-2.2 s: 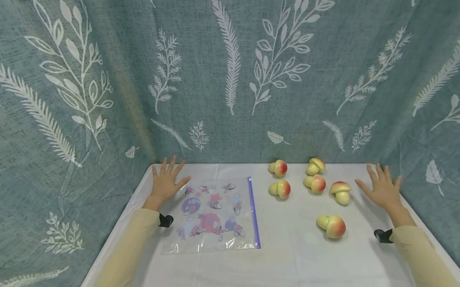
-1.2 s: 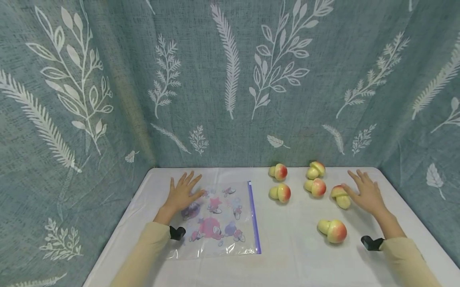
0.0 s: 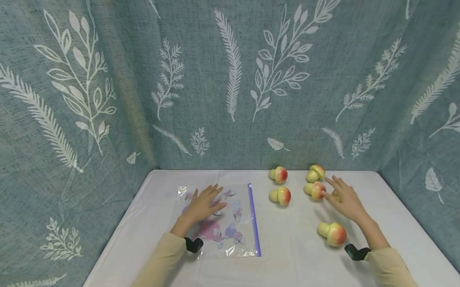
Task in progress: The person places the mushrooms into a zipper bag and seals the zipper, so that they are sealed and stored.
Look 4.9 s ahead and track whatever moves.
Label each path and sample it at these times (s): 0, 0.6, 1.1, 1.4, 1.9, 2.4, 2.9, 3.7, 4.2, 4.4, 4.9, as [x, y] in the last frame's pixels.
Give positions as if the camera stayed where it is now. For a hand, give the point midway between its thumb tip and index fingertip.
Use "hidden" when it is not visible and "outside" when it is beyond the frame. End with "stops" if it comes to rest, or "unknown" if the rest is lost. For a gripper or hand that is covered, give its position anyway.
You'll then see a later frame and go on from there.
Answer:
left hand: [216, 194] [226, 200] [236, 206] stops
right hand: [312, 185] [304, 188] [298, 190] [294, 191] [287, 193] [281, 195] [275, 200] [263, 205] [254, 207] [251, 206] [247, 207]

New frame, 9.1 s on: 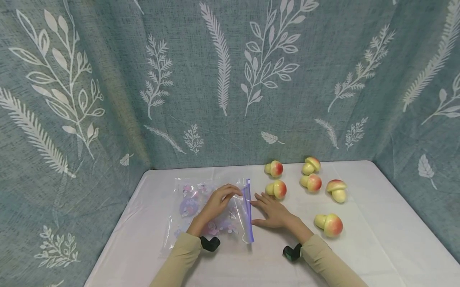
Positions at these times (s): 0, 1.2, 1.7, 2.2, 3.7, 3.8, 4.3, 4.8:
right hand: [242, 209] [242, 210] [243, 210] [246, 209] [270, 196] [272, 195] [280, 193] [288, 196]

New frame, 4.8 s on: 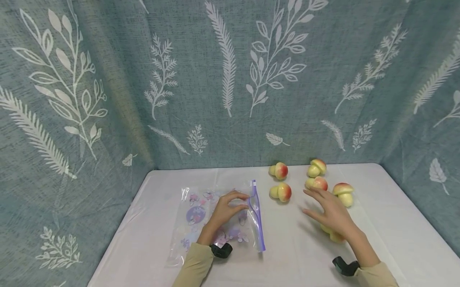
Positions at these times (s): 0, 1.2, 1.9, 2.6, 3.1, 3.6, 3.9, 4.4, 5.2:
yellow toy mushroom with red cap: [334, 230] [334, 230] [334, 230] [335, 230] [336, 229] [335, 226] [333, 223] [329, 219] [326, 215]
right hand: [293, 199] [308, 211] [316, 220] [317, 226] [319, 226] [318, 222] [316, 219] [313, 216] [310, 212]

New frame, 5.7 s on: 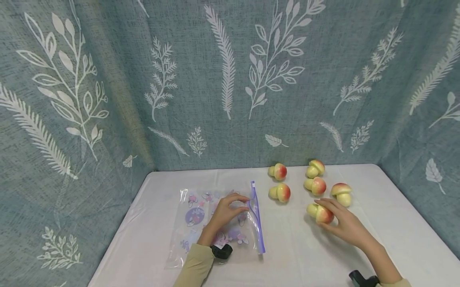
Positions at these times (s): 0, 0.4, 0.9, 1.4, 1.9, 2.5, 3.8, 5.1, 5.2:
yellow toy mushroom with red cap: [321, 213] [319, 211] [316, 210] [314, 208] [310, 207] [305, 205] [295, 204] [289, 203] [288, 203]
right hand: [305, 210] [303, 209] [301, 207] [298, 206] [294, 205] [290, 202] [281, 203] [275, 201] [275, 201]

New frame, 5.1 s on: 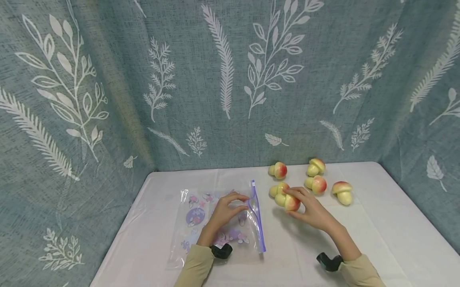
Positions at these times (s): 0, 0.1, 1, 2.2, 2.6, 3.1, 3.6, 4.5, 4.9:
yellow toy mushroom with red cap: [288, 202] [288, 202] [282, 203] [274, 205] [272, 206] [269, 207] [267, 209] [263, 210] [261, 210]
right hand: [275, 200] [274, 200] [270, 201] [261, 203] [259, 204] [257, 206] [256, 207] [251, 209] [250, 208]

